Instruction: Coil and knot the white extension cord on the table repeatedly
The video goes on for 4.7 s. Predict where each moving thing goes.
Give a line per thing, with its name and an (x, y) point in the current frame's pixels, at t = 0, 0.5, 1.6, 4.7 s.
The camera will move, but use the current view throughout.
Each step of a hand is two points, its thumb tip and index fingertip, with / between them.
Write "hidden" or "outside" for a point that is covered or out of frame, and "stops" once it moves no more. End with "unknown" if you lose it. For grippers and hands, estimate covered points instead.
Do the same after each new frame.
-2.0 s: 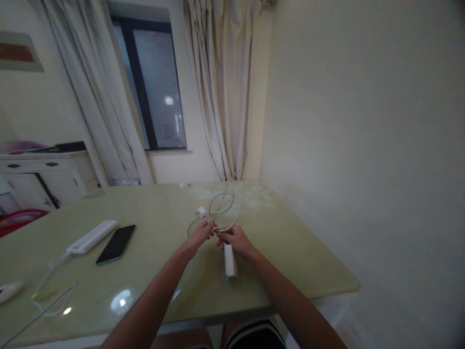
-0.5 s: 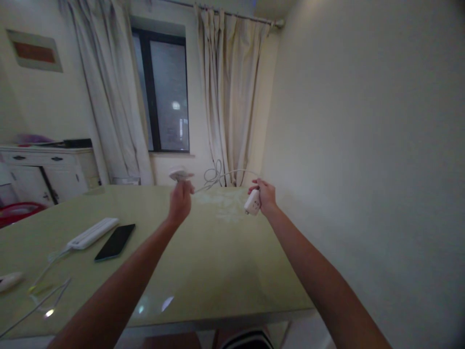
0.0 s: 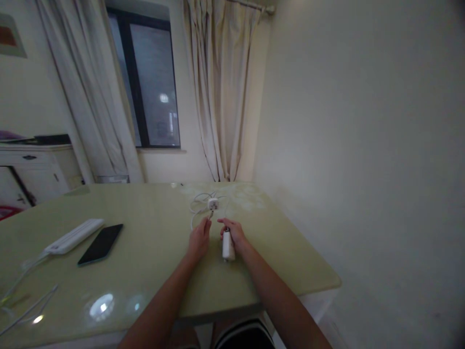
white extension cord: (214, 217) (214, 230) (210, 232) (215, 215)
left hand: (211, 222)/(212, 216) (209, 236)/(218, 221) (213, 237)/(218, 222) (210, 219)/(208, 214)
right hand: (222, 219)/(218, 221) (209, 236)/(216, 245) (214, 223)/(216, 234) (220, 218)/(220, 223)

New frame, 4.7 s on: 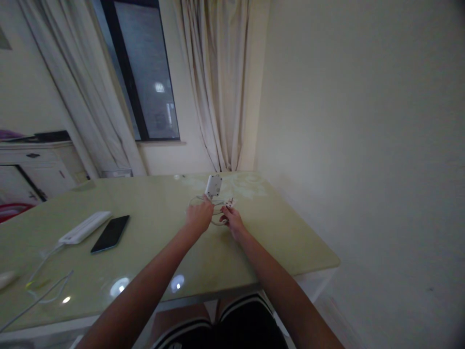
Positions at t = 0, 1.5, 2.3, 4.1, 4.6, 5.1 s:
white extension cord: (216, 204) (212, 205) (213, 209) (214, 228) (216, 227) (216, 233)
left hand: (212, 207)/(209, 203) (198, 210)/(202, 206) (204, 215)/(201, 212) (172, 248)/(175, 250) (196, 228)/(197, 228) unknown

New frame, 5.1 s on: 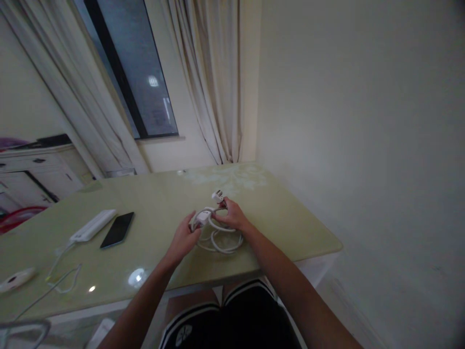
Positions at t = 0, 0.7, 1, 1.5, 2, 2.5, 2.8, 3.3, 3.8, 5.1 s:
white extension cord: (217, 225) (213, 223) (212, 222) (198, 214) (178, 206) (171, 207) stops
right hand: (212, 217)/(218, 206) (216, 212)/(221, 209) (217, 209)/(225, 207) (209, 205)/(216, 202) (198, 204)/(197, 203) (214, 198)/(213, 200) (219, 201)/(219, 207) (216, 204)/(216, 207) stops

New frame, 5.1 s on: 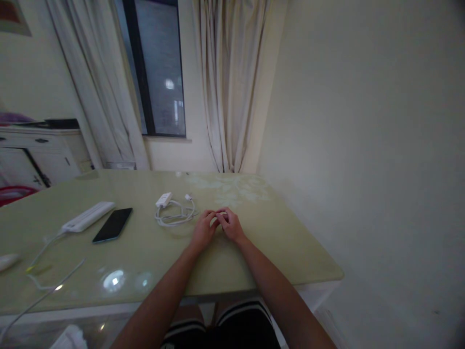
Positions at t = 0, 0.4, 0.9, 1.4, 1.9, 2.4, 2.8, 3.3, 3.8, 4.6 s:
white extension cord: (174, 209) (174, 209) (174, 209) (173, 209) (218, 208) (216, 207) (215, 207) stops
left hand: (218, 219)/(220, 216) (219, 221)/(223, 212) (220, 221)/(223, 216) (190, 217)/(191, 212) (216, 218)/(217, 213) (205, 211)/(199, 214) (205, 211)/(200, 209) (208, 208)/(202, 206) (213, 214)/(209, 206) (213, 219)/(217, 208)
right hand: (217, 214)/(216, 213) (217, 214)/(217, 211) (217, 214)/(217, 210) (223, 209)/(223, 207) (231, 203)/(227, 209) (231, 202)/(232, 204) (221, 209)/(224, 211) (218, 212)/(219, 213) (217, 213)/(215, 212) (220, 210)/(225, 203)

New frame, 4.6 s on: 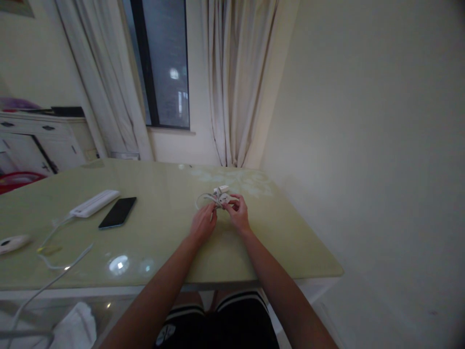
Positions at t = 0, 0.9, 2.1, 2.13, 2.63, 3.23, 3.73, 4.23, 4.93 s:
white extension cord: (217, 198) (216, 199) (212, 202) (212, 202) (214, 210) (227, 210) (221, 214) (216, 217) (214, 217)
right hand: (223, 203)/(228, 196) (227, 204)/(225, 197) (223, 209)/(219, 207) (220, 211)/(217, 209) (224, 207)/(221, 209) (245, 197)/(247, 198) (237, 200)/(244, 194) (230, 200)/(233, 197) (224, 205)/(227, 209)

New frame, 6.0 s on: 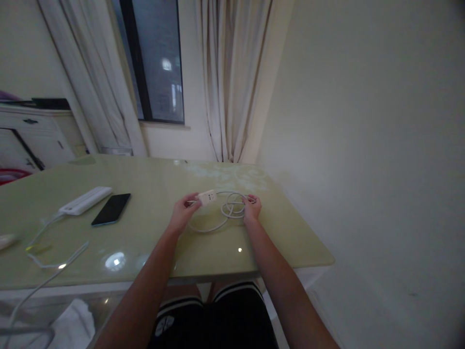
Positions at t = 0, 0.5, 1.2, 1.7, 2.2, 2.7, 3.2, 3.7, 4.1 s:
white extension cord: (224, 207) (215, 203) (214, 203) (213, 203) (209, 206) (209, 209) (199, 205) (193, 203) (196, 207)
left hand: (201, 201)/(197, 194) (174, 202)/(165, 194) (209, 209)/(210, 208) (206, 204)/(204, 207) (207, 204)/(205, 204) (205, 200)/(204, 195) (188, 194)/(191, 194) (175, 192)/(176, 193) (184, 195)/(183, 196)
right hand: (242, 197)/(248, 195) (240, 197)/(243, 194) (241, 193)/(242, 193) (236, 192)/(237, 193) (214, 206)/(215, 196) (219, 202)/(218, 198) (217, 203)/(219, 206) (231, 196)/(228, 195) (226, 199)/(223, 198)

